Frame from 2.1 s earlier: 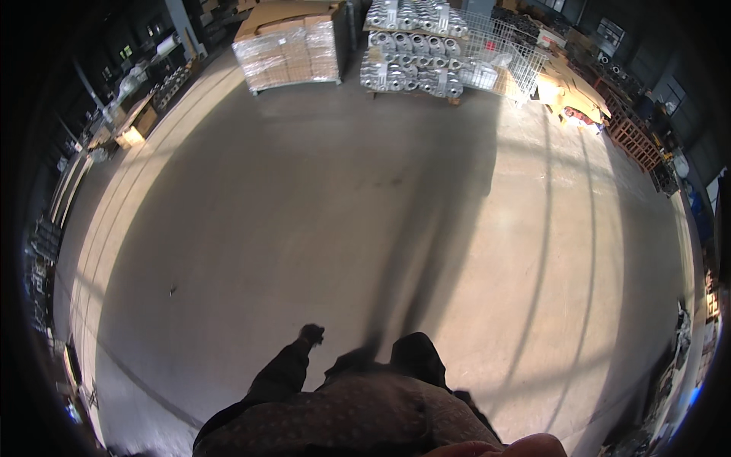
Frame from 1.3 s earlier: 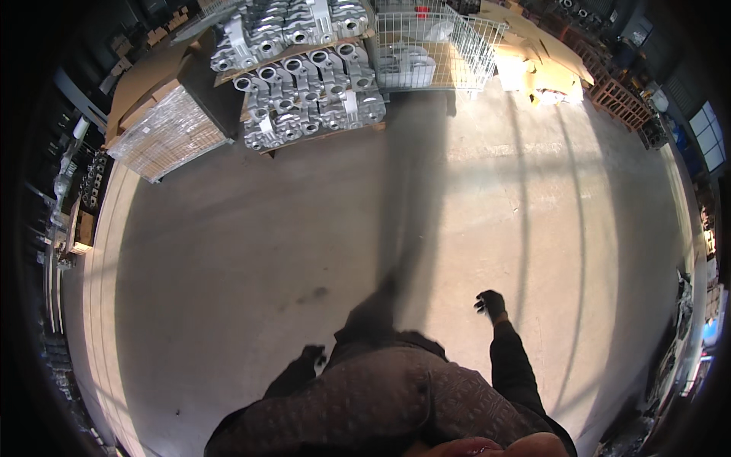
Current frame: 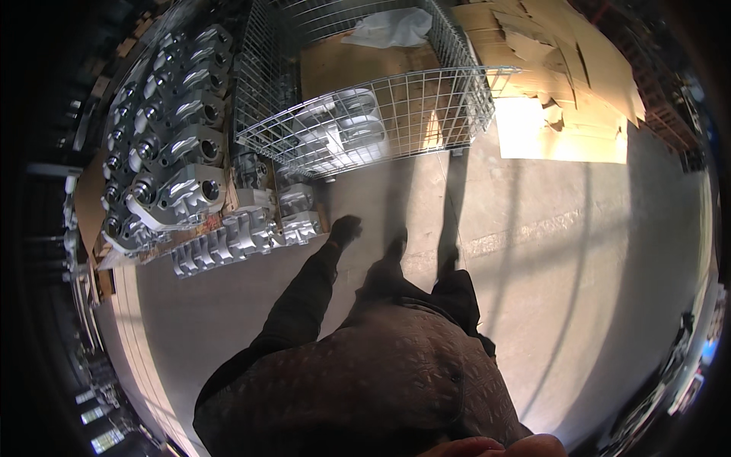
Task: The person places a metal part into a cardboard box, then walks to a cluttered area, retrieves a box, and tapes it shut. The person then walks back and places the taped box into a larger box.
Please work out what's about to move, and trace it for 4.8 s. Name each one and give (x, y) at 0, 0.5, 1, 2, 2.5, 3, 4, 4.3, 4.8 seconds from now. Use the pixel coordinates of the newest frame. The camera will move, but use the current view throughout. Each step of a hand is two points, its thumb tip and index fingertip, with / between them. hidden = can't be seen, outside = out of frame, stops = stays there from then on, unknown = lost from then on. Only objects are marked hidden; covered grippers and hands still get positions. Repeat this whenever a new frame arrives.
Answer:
left hand: (360, 225)/(360, 229) (403, 233)/(400, 234) (385, 258)/(388, 261) (287, 371)/(291, 369) (250, 375)/(253, 373) (167, 364)/(169, 363) (119, 326)/(121, 326) (125, 326)/(126, 326) (119, 328)/(119, 327)
right hand: (475, 334)/(472, 338) (558, 241)/(556, 245) (514, 211)/(516, 210) (297, 261)/(302, 256) (180, 309)/(183, 307) (177, 285)/(180, 282) (127, 273)/(128, 271) (113, 275)/(114, 275) (106, 288)/(107, 287)

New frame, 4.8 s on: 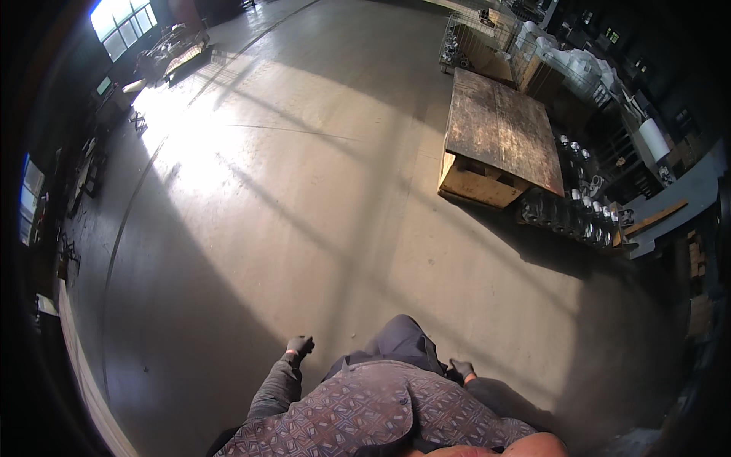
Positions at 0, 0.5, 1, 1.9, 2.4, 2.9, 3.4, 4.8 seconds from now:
white foam wrapping sheet: (576, 63) (576, 63) (576, 63) (576, 63) (560, 88) (559, 107) (566, 76) (508, 49)
left hand: (311, 337)/(313, 346) (326, 215)/(327, 227) (349, 99)/(349, 101) (450, 24)/(452, 25) (492, 23)/(493, 25) (509, 32)/(509, 33) (532, 21)/(535, 19) (528, 6)/(529, 7)
right hand: (450, 355)/(447, 364) (455, 183)/(454, 193) (444, 133)/(441, 138) (494, 52)/(492, 55) (558, 59)/(561, 63) (568, 81)/(573, 87) (558, 28)/(558, 28) (555, 27)/(556, 25)

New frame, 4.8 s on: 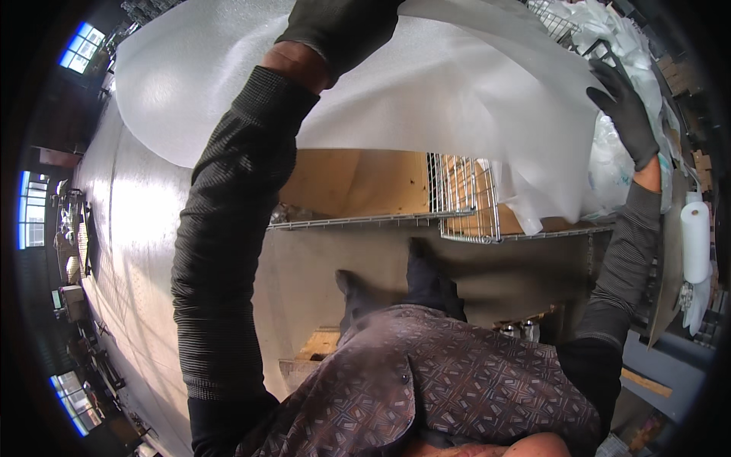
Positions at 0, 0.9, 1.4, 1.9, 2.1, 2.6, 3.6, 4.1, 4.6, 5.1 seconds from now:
white foam wrapping sheet: (400, 91) (345, 214) (351, 237) (359, 248) (365, 272) (377, 287) (408, 277) (375, 270) (367, 282) (383, 274)
left hand: outside (323, 209)/(323, 205) (332, 245)/(329, 233) (351, 257)/(350, 245) (357, 283)/(355, 274) (369, 309)/(364, 308) (405, 303)/(400, 278) (360, 284)/(357, 257) (379, 302)/(388, 278) (378, 282)/(374, 268)
right hand: (592, 88)/(591, 62) (336, 206)/(328, 197) (367, 221)/(351, 209) (368, 232)/(361, 232) (375, 257)/(362, 262) (382, 278)/(375, 283) (404, 268)/(405, 269) (413, 262)/(406, 257) (400, 300)/(395, 280) (394, 256)/(389, 245)

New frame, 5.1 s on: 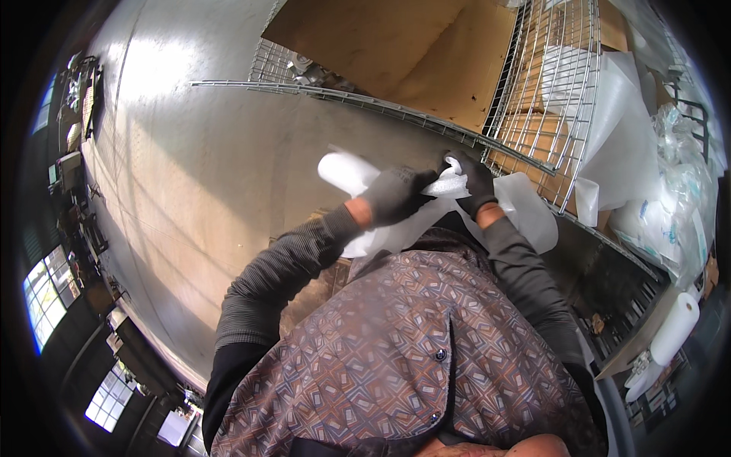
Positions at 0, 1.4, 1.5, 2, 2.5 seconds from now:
white foam wrapping sheet: (440, 194) (513, 197) (476, 132) (271, 98) (204, 169)
left hand: (431, 200)/(431, 182) (468, 211)/(492, 188) (438, 153)/(445, 130) (268, 124)/(274, 119) (196, 178)/(198, 169)
right hand: (450, 173)/(448, 160) (639, 189)/(639, 190) (686, 206)/(688, 207) (519, 34)/outside (222, 128)/(221, 129)

